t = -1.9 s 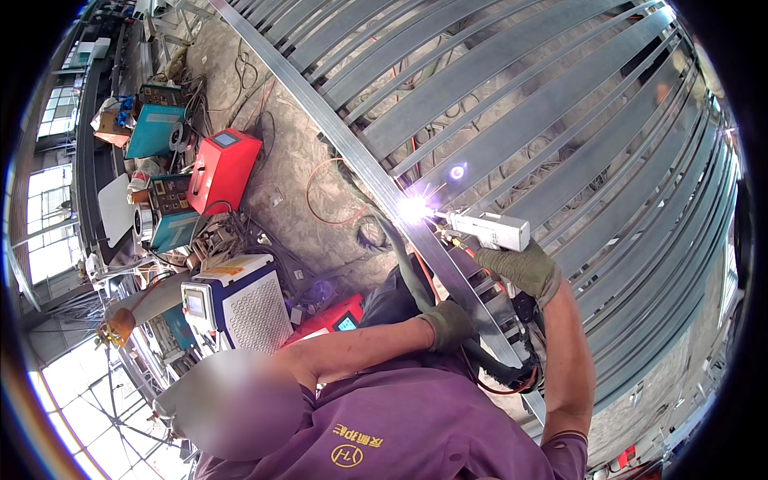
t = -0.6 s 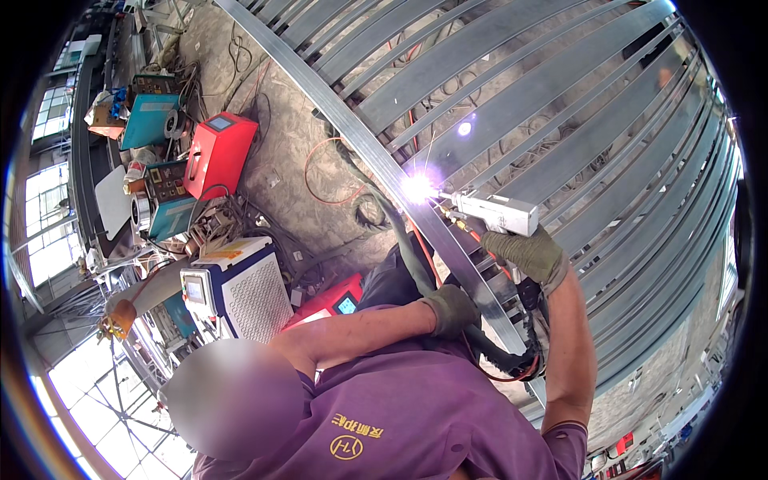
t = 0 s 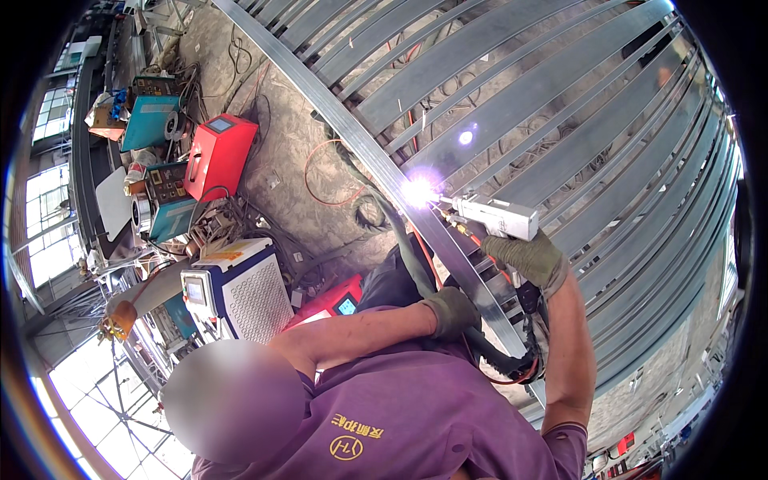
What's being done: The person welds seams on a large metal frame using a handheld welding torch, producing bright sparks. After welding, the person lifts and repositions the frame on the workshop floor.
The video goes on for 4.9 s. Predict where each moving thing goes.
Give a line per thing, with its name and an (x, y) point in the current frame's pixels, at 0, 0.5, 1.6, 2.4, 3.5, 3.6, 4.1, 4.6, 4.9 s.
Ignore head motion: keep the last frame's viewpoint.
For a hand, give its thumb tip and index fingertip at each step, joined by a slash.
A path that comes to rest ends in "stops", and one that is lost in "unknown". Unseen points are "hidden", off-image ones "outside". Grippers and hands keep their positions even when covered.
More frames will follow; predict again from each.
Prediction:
silver handheld welding torch: (500, 218) (501, 219) (507, 226) (506, 220) (496, 216) (501, 217) (525, 224) (539, 245) (537, 254)
green-sleeved welding cable bundle: (445, 311) (447, 311) (457, 321) (461, 323) (453, 319) (451, 317) (462, 321) (470, 331) (471, 336)
left hand: (459, 326)/(470, 325) (460, 328)/(466, 324) (468, 338)/(474, 334) (471, 339)/(482, 332) (465, 333)/(470, 329) (464, 331)/(468, 327) (472, 336)/(476, 330) (481, 345)/(485, 339) (483, 349)/(487, 344)
right hand: (484, 244)/(483, 217) (484, 244)/(483, 216) (492, 253)/(490, 230) (491, 245)/(491, 226) (483, 244)/(483, 225) (486, 243)/(485, 227) (516, 249)/(517, 240) (529, 269)/(528, 262) (527, 278)/(527, 271)

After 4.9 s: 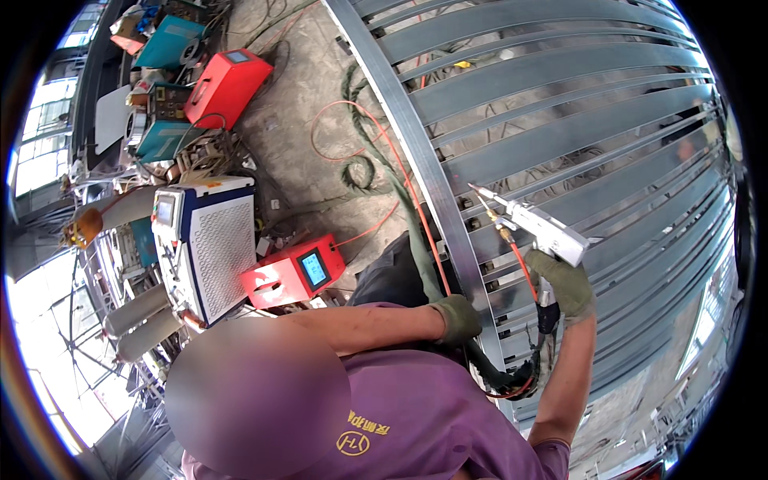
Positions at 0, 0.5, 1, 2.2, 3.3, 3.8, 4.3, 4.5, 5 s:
silver handheld welding torch: (547, 233) (533, 208) (525, 208) (524, 206) (526, 210) (527, 212) stops
green-sleeved welding cable bundle: (450, 319) (437, 308) (435, 309) (436, 312) stops
right hand: (532, 255)/(532, 251) (516, 232)/(515, 222) (507, 231)/(508, 213) (507, 230)/(505, 211) (504, 235)/(508, 216) (505, 233)/(508, 211) (508, 236)/(509, 213) stops

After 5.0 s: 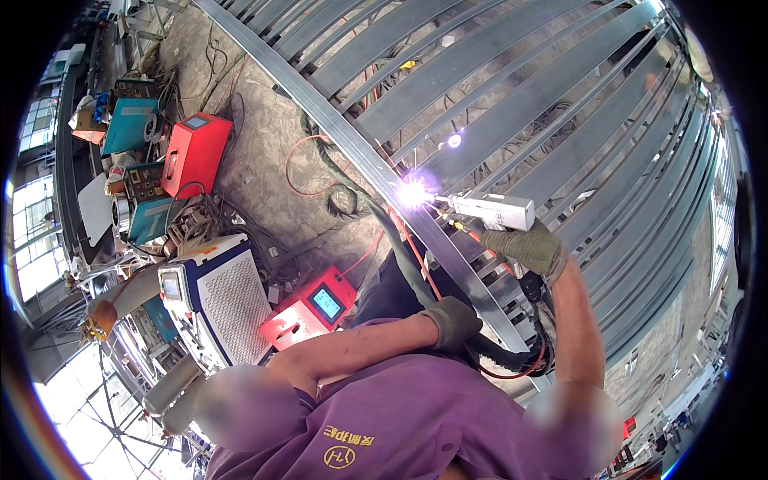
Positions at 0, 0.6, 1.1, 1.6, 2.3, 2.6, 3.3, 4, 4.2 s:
silver handheld welding torch: (496, 211) (497, 214) (499, 215) (501, 217) (503, 220) (503, 221) (504, 224) (508, 228) (512, 230)
right hand: (481, 239)/(479, 214) (482, 246)/(482, 206) (486, 241)/(483, 222) (486, 246)/(482, 215) (489, 248)/(485, 218) (489, 251)/(486, 221) (490, 251)/(490, 235) (492, 255)/(492, 229) (497, 255)/(496, 231)

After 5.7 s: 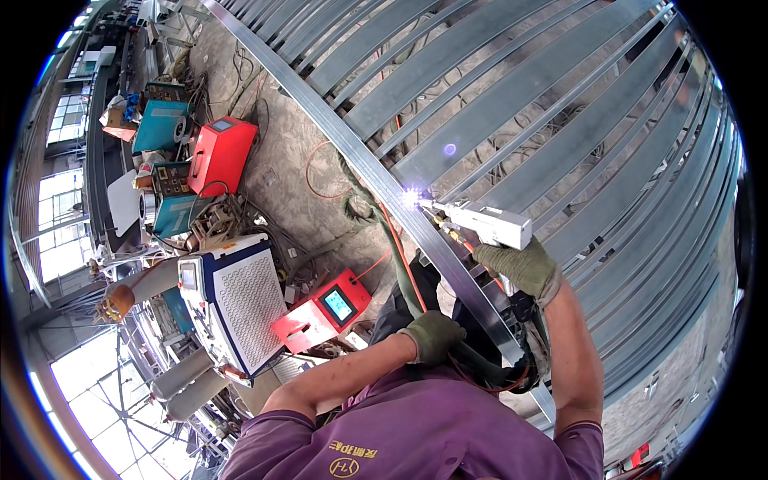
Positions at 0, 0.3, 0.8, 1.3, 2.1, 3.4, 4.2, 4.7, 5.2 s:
silver handheld welding torch: (493, 226) (492, 225) (492, 225) (492, 227) (503, 230) (500, 232) (502, 235) (504, 236) (509, 243)
green-sleeved welding cable bundle: (432, 335) (433, 336) (434, 335) (434, 336) (440, 338) (445, 339) (445, 340) (446, 341) (452, 344)
left hand: (446, 349)/(452, 341) (446, 348)/(452, 341) (446, 345)/(452, 339) (447, 346)/(453, 340) (457, 354)/(462, 345) (462, 353)/(468, 345) (463, 353)/(468, 345) (464, 356)/(468, 349) (470, 361)/(474, 353)
right hand: (474, 251)/(473, 228) (473, 252)/(473, 226) (475, 255)/(476, 229) (476, 254)/(475, 228) (485, 258)/(483, 234) (482, 261)/(484, 235) (486, 264)/(485, 240) (488, 265)/(488, 239) (493, 274)/(493, 250)

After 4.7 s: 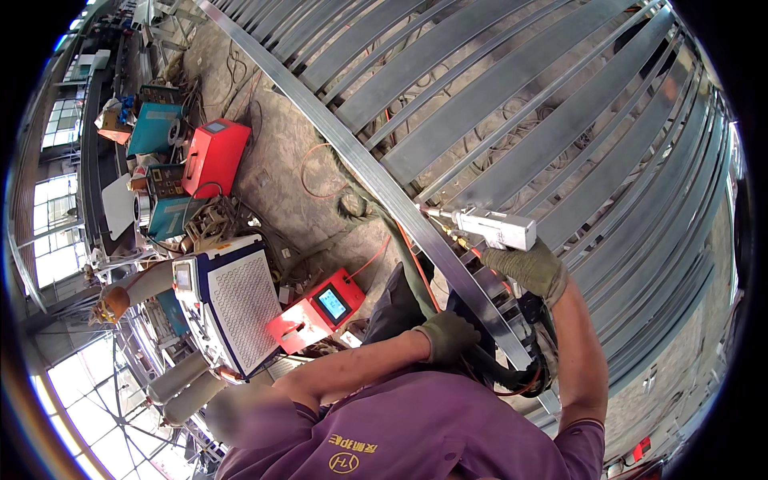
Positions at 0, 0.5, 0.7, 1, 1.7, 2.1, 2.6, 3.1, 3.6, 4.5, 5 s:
silver handheld welding torch: (498, 228) (503, 235) (504, 236) (503, 234) (502, 237) (504, 238) (505, 240) (507, 242) (508, 244) (511, 248) (511, 249)
green-sleeved welding cable bundle: (443, 336) (449, 339) (450, 340) (452, 340) (454, 341) (455, 342) (457, 343) stops
left hand: (461, 351)/(465, 343) (468, 355)/(471, 348) (468, 357)/(471, 348) (470, 356)/(473, 348) (471, 357)/(476, 349) (473, 359)/(479, 350) stops
right hand: (484, 257)/(483, 232) (488, 266)/(488, 243) (490, 267)/(487, 241) (490, 266)/(487, 238) (489, 269)/(490, 239) (490, 269)/(489, 236) (492, 272)/(492, 242) (492, 271)/(494, 249) (493, 275)/(495, 245) stops

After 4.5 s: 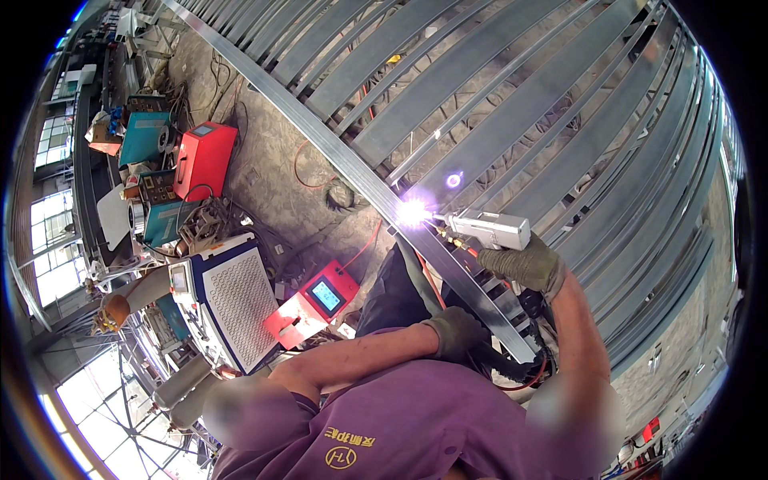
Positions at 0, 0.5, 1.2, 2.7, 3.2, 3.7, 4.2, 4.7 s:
silver handheld welding torch: (492, 229) (493, 231) (495, 234) (499, 238) (499, 238) (506, 238) stops
left hand: (466, 350)/(472, 340) (465, 349)/(475, 340) (465, 352)/(476, 341) (467, 352)/(479, 343) (467, 350)/(474, 342) (468, 354)/(475, 344) (473, 356)/(482, 347) (473, 364)/(483, 352)
right hand: (477, 261)/(477, 231) (479, 261)/(477, 231) (482, 265)/(483, 235) (488, 267)/(485, 237) (488, 264)/(486, 237) (494, 265)/(491, 240) (492, 267)/(490, 242) (492, 273)/(493, 246)

